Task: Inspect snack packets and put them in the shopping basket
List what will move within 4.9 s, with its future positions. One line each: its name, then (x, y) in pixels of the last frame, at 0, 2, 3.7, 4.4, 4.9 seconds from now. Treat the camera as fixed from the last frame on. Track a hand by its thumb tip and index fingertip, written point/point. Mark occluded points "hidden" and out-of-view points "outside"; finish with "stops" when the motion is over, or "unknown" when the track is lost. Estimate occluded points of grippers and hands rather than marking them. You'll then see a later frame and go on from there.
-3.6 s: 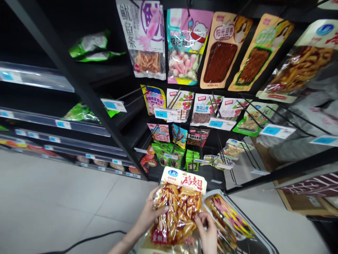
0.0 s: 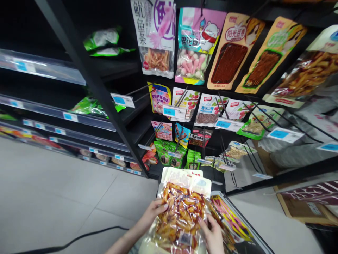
left hand: (169, 204)/(172, 208) (169, 209)/(170, 202) (170, 207)/(172, 209) (170, 211)/(171, 207) (170, 206)/(171, 206)

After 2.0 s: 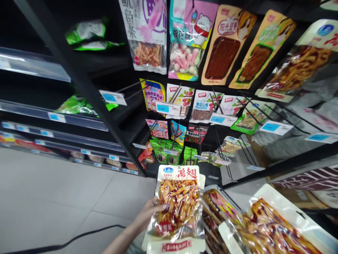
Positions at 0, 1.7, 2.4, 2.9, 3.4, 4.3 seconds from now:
left hand: (167, 205)/(168, 198) (168, 204)/(170, 205) (168, 207)/(169, 203) (167, 202)/(169, 202) (155, 194)/(168, 200) (161, 196)/(166, 200)

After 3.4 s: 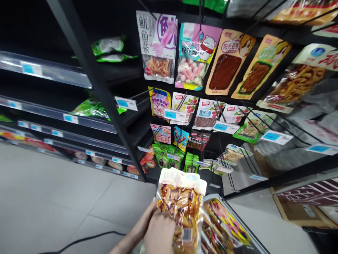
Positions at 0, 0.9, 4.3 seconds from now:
left hand: (158, 197)/(170, 205) (164, 201)/(168, 206) (163, 217)/(164, 207)
right hand: (159, 220)/(156, 217) (194, 217)/(196, 217) (197, 218)/(202, 216)

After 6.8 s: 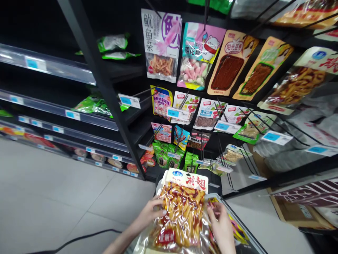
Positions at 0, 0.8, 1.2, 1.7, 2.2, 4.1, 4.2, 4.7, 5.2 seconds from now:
stack of chicken wing snack packets: (180, 211) (179, 212) (179, 213) (180, 212) (180, 212) (180, 214) (180, 213) (176, 214) (177, 217)
left hand: (168, 211)/(168, 209) (168, 211)/(168, 210) (167, 211)/(168, 209) (168, 211)/(168, 209) (167, 210)/(166, 211) (159, 210)/(160, 204) (158, 210)/(160, 204) (164, 212)/(166, 205) (165, 214)/(168, 205)
right hand: (208, 206)/(211, 204) (198, 216)/(199, 218) (196, 220)/(196, 220) (197, 220)/(196, 219) (198, 215)/(195, 213) (213, 223)/(208, 223) (211, 221)/(206, 223) (204, 214)/(198, 211) (195, 225)/(200, 229)

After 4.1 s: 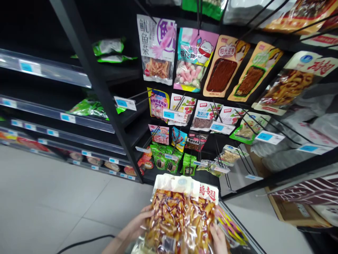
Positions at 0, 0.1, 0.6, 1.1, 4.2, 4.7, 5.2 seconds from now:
left hand: (155, 213)/(157, 206) (154, 213)/(157, 207) (160, 215)/(163, 207) (161, 217)/(164, 207) unknown
right hand: (210, 224)/(206, 225) (208, 222)/(204, 225) (201, 215)/(195, 212) (192, 227)/(197, 231) unknown

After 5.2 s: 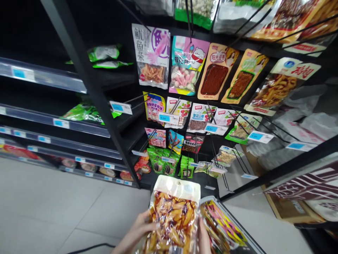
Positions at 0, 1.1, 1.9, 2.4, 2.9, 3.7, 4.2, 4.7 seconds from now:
stack of chicken wing snack packets: (173, 217) (177, 221) (178, 222) (170, 222) (173, 221) (177, 220) stops
left hand: (160, 224)/(164, 212) (161, 216)/(167, 216) (161, 217)/(165, 219) (156, 218)/(157, 215) (156, 218)/(157, 213) (162, 215)/(165, 217) (166, 216)/(167, 218) (165, 211)/(165, 221)

